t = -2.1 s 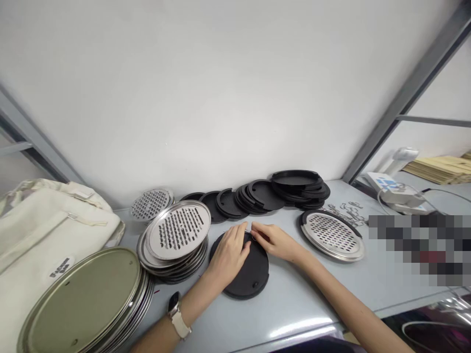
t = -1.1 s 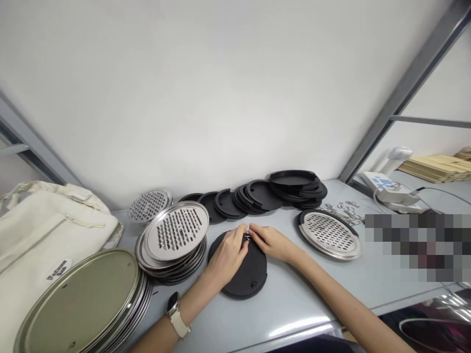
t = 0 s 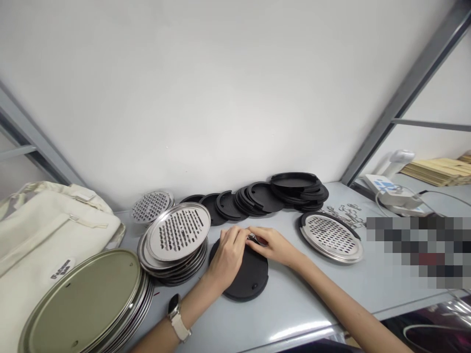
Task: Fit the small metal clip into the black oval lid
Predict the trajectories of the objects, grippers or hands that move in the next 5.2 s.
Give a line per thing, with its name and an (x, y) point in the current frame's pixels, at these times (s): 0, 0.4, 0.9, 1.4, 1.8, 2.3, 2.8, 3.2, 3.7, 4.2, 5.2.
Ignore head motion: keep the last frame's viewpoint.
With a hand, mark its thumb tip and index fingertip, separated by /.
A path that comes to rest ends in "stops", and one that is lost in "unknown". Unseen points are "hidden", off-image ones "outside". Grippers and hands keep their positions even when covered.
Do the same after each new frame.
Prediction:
left hand: (245, 240)/(254, 235) (234, 236)/(244, 231) (239, 239)/(250, 234) (243, 241)/(242, 245) (244, 242)/(242, 236) (247, 245)/(244, 234) (246, 244)/(248, 232) (246, 243)/(250, 240) stops
right hand: (248, 241)/(251, 244) (254, 235)/(250, 237) (249, 238)/(247, 241) (253, 229)/(256, 237) (250, 234)/(254, 242) stops

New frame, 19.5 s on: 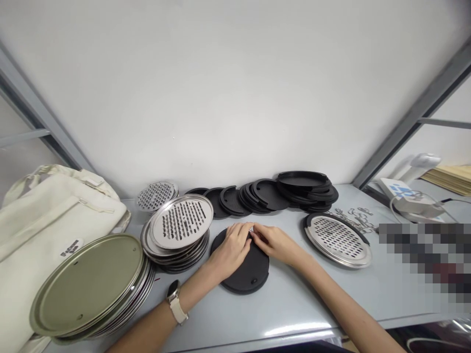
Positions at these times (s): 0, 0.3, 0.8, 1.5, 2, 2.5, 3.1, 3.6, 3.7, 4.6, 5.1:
black oval lid: (241, 262) (241, 261) (241, 261) (244, 264) (241, 268) (239, 273) (237, 273) (239, 272) (238, 272) (239, 281) (241, 281)
small metal clip: (251, 231) (251, 231) (250, 228) (250, 231) (254, 241) (256, 244) (255, 244) (257, 247) (258, 248) (262, 256) (263, 255)
left hand: (250, 240)/(260, 226) (250, 240)/(259, 226) (246, 237)/(250, 223) (249, 242)/(245, 242) (250, 252)/(246, 253) (249, 258)/(243, 257) (252, 257)/(244, 257) (253, 257)/(245, 256) (253, 256)/(245, 256) (258, 266)/(247, 268) (258, 265)/(249, 266)
right hand: (254, 235)/(257, 240) (254, 234)/(255, 238) (256, 231)/(259, 237) (255, 233)/(257, 240) (258, 245)/(257, 251) (260, 246)/(260, 253) (259, 247)/(260, 253) (261, 255)/(260, 259) (263, 258)/(262, 263) (268, 263)/(266, 270) (267, 260)/(270, 273)

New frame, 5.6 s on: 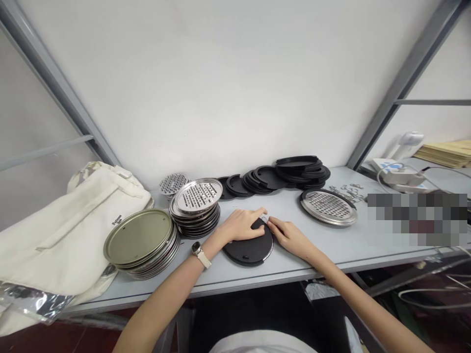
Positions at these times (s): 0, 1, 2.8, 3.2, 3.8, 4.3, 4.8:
right hand: (269, 223)/(269, 232) (270, 224)/(264, 226) (270, 224)/(271, 233) (269, 225)/(270, 231) (270, 225)/(263, 224) (270, 224)/(270, 230) (269, 227)/(271, 232)

